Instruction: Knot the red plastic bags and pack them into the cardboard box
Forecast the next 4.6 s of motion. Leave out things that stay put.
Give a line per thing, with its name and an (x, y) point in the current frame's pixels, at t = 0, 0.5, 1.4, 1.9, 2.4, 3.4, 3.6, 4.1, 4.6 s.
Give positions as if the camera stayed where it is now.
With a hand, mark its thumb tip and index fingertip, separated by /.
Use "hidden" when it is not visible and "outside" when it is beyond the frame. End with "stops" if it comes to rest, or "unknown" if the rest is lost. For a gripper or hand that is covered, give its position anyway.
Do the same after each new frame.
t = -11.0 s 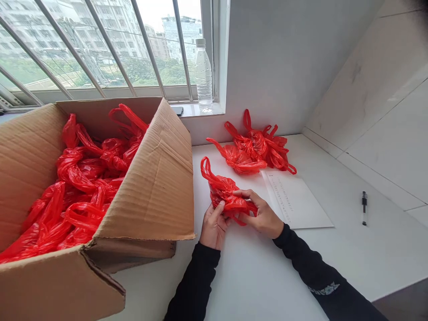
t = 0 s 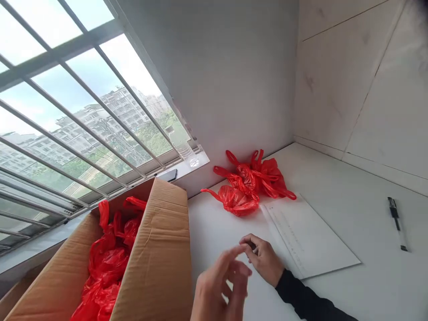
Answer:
knotted red plastic bag: (237, 201) (249, 207) (242, 228) (263, 219) (246, 244) (242, 257) (236, 264) (243, 261) (242, 264)
left hand: (240, 263)/(235, 243) (241, 217)/(240, 221) (228, 238)/(227, 236) (243, 235)/(232, 227) (236, 244)/(231, 235) (242, 258)/(238, 247) (237, 257)/(243, 247) (251, 266)/(254, 258) (245, 264)/(248, 258)
right hand: (244, 244)/(241, 246) (269, 217)/(264, 218) (256, 226)/(252, 221) (261, 220)/(255, 222) (255, 226)/(244, 227) (263, 231)/(251, 233) (260, 231)/(252, 226) (254, 240)/(252, 234) (254, 240)/(254, 232)

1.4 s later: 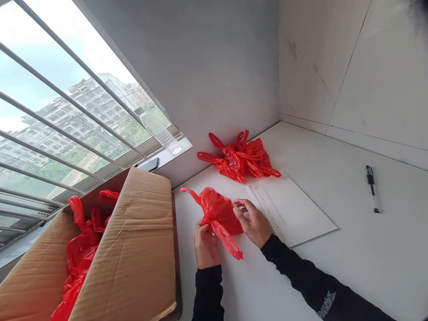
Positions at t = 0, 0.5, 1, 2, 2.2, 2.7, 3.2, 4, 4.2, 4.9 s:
knotted red plastic bag: (219, 212) (238, 201) (222, 228) (221, 241) (214, 249) (220, 245) (219, 248) (216, 251) (220, 248) (222, 250)
left hand: (209, 224)/(208, 223) (222, 219)/(212, 213) (217, 229)/(213, 221) (223, 242)/(220, 231) (217, 242)/(224, 231) (231, 248)/(235, 240) (225, 247)/(229, 241) (221, 247)/(226, 240) unknown
right hand: (236, 209)/(234, 205) (240, 202)/(234, 205) (234, 209)/(224, 211) (243, 213)/(232, 217) (239, 213)/(234, 209) (234, 222)/(233, 217) (234, 223)/(234, 215) (233, 227)/(235, 217) (233, 224)/(234, 218) (234, 221)/(231, 218)

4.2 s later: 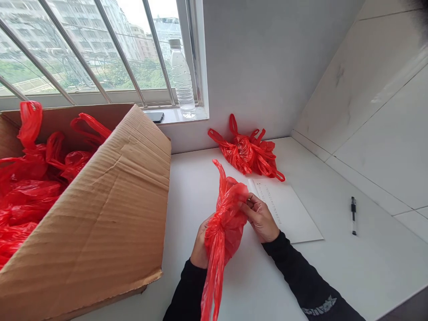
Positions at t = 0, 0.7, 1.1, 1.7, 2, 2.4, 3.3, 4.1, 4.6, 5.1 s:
right hand: (239, 204)/(239, 199) (243, 201)/(236, 198) (242, 203)/(238, 199) (237, 210)/(234, 189) (235, 211)/(228, 200) (237, 211)/(231, 206) (238, 208)/(231, 197) (236, 216)/(227, 209) (231, 216)/(226, 202) (232, 219)/(226, 207)

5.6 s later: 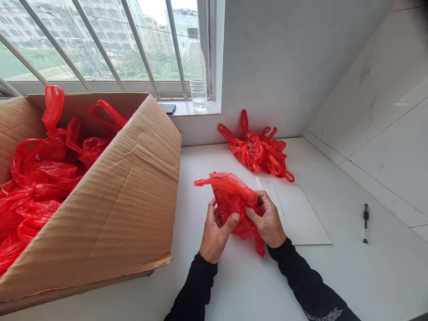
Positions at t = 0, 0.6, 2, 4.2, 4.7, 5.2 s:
knotted red plastic bag: (237, 208) (226, 208) (213, 202) (59, 202) (36, 210) (36, 210)
knotted red plastic bag: (251, 152) (251, 152) (251, 152) (251, 152) (251, 152) (238, 159)
left hand: (238, 215)/(226, 197) (226, 213)/(223, 204) (214, 206)/(208, 192) (33, 210)/(43, 186) unknown
right hand: (245, 206)/(248, 200) (243, 207)/(238, 191) (242, 218)/(239, 193) (241, 213)/(239, 205) (245, 192)/(242, 185) (235, 175)/(234, 169)

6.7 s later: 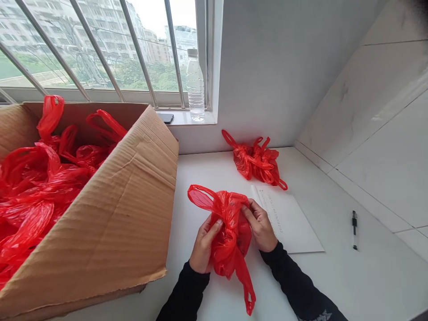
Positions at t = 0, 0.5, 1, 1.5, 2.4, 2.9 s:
left hand: (224, 221)/(226, 215) (217, 216)/(221, 210) (221, 219)/(223, 211) (216, 215)/(219, 208) (224, 221)/(222, 206) (225, 222)/(217, 202)
right hand: (243, 206)/(237, 204) (238, 211)/(234, 204) (238, 210)/(235, 203) (241, 207)/(237, 197) (237, 212)/(233, 209) (240, 207)/(234, 207)

